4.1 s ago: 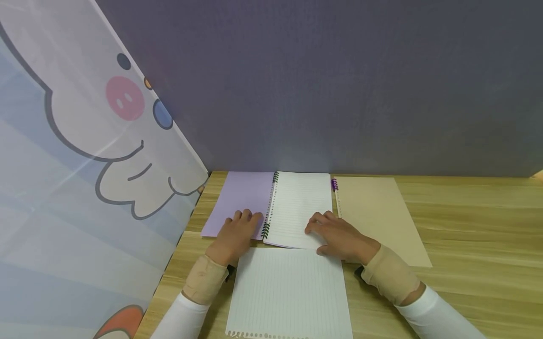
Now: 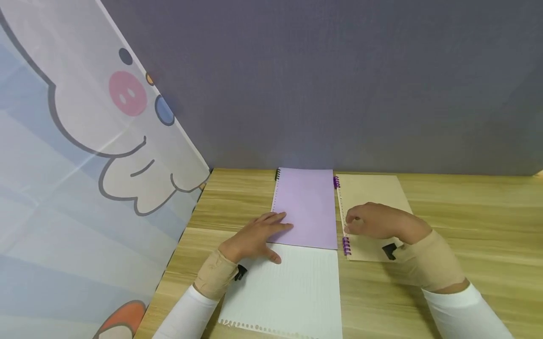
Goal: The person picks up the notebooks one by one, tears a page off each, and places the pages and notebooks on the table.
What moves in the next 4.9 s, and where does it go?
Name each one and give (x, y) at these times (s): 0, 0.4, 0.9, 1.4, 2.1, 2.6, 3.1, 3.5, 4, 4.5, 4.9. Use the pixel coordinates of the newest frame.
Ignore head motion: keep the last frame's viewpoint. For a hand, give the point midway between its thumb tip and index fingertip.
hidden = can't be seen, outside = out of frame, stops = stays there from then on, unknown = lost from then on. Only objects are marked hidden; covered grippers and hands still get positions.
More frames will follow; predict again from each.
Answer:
left hand: (284, 249) (284, 247) (306, 242) (357, 250) (359, 258) stops
right hand: (350, 231) (376, 222) (383, 235) (383, 235) (382, 235) (401, 228) (411, 219) (419, 226) (423, 238) (426, 234) (430, 221)

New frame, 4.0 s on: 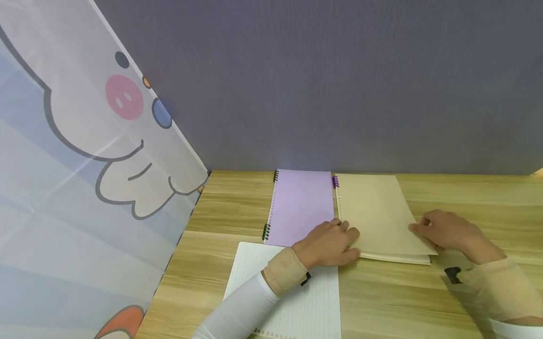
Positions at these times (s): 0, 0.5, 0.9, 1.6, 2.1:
left hand: (357, 252) (355, 257) (355, 256) (356, 228) unknown
right hand: (422, 236) (424, 233) (429, 220) (411, 195) unknown

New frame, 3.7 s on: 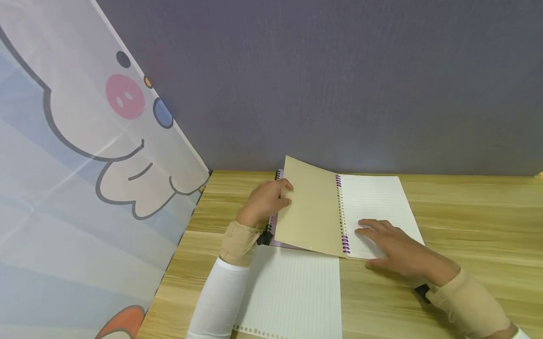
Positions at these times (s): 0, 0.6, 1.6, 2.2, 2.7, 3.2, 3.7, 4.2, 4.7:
left hand: (292, 196) (287, 205) (315, 214) (330, 226) (329, 226) (329, 226) (330, 225) (338, 227) (338, 227)
right hand: (365, 250) (368, 251) (372, 255) (373, 257) (378, 259) (377, 257) (375, 249) (381, 223) (374, 193)

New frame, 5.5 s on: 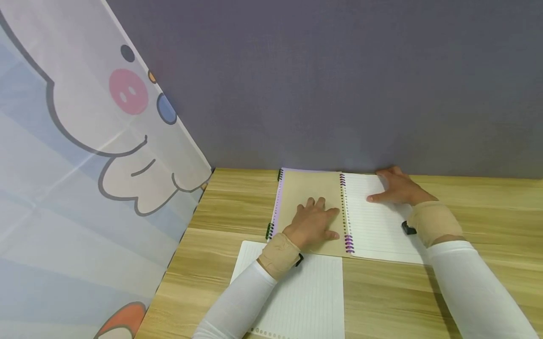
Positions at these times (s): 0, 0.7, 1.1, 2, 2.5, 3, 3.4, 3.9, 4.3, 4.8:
right hand: (378, 187) (378, 187) (378, 187) (398, 177) (412, 172) (413, 175) (410, 177) (408, 182) (409, 180) (412, 185)

